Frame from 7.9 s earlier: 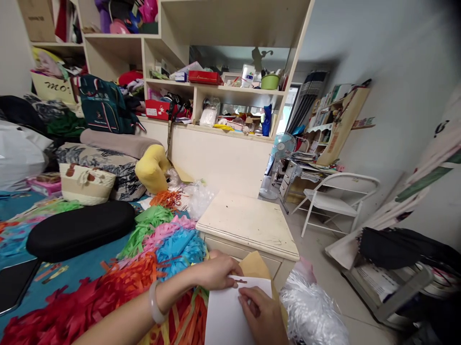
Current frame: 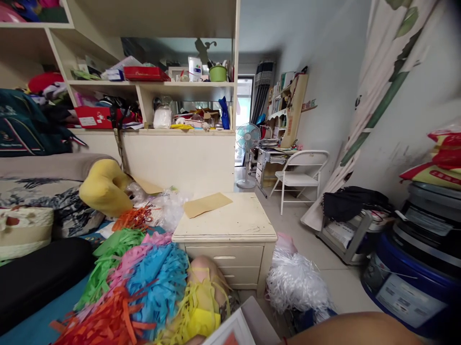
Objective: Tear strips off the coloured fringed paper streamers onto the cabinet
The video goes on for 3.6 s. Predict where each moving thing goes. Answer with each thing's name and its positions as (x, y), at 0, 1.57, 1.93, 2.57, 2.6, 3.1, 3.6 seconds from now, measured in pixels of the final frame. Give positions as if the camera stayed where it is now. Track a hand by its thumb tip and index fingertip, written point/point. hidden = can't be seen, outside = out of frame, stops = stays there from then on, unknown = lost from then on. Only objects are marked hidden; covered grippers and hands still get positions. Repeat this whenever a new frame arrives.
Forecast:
white card with tassel picture: hidden hidden (199, 308) (200, 316) (201, 316) (205, 317) (199, 322)

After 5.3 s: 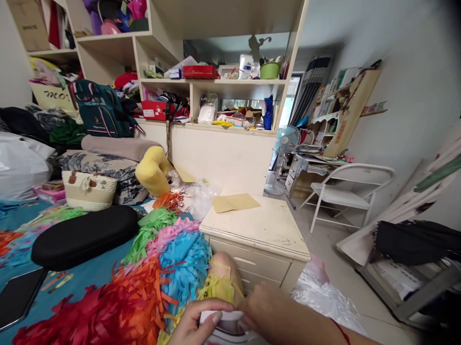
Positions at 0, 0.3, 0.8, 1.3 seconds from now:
left hand: (219, 312)/(228, 307) (216, 301)/(225, 295) (206, 310)/(218, 313) (208, 331)/(214, 319)
right hand: (244, 312)/(250, 321) (236, 299)/(243, 308) (251, 335)/(236, 317) outside/(244, 321)

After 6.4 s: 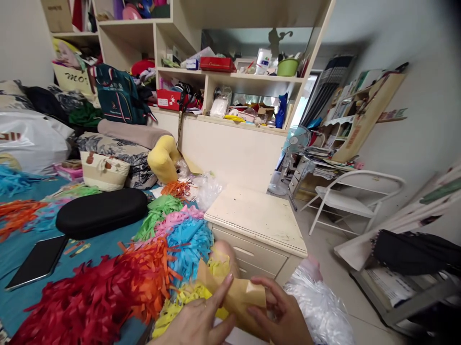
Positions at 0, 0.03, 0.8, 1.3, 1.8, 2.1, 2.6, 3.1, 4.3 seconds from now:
tan paper sheet: (242, 301) (242, 302) (249, 307) (247, 305) (245, 306) (244, 305) (241, 297) (243, 295) hidden
white card with tassel picture: hidden hidden (249, 339) (248, 337) (251, 334) (253, 332) (249, 326) (249, 326) (221, 316)
right hand: (248, 306)/(248, 280) (249, 307)/(249, 279) (254, 314)/(251, 296) (242, 310)/(243, 313) (241, 304)/(246, 317) (244, 305)/(239, 301) (243, 301)/(237, 289) (249, 307)/(242, 306) (233, 282)/(235, 273)

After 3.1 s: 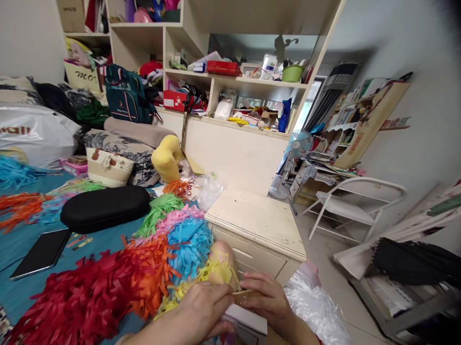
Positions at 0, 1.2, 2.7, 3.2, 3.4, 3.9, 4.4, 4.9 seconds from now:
tan paper sheet: (241, 295) hidden (254, 201) (237, 196) stops
white card with tassel picture: (246, 326) (219, 315) hidden hidden hidden hidden hidden hidden
yellow fringed paper streamer: (206, 275) (206, 275) (206, 275) (206, 275) (206, 275) (201, 283) (214, 248) (247, 260)
left hand: (233, 328)/(234, 305) (223, 303)/(238, 280) (234, 198)/(234, 199) (234, 193)/(233, 192) (219, 207)/(219, 206) (195, 284)/(199, 284) (192, 267)/(203, 226) (230, 267)/(233, 263)
right hand: (248, 306)/(240, 306) (232, 281)/(234, 273) unknown

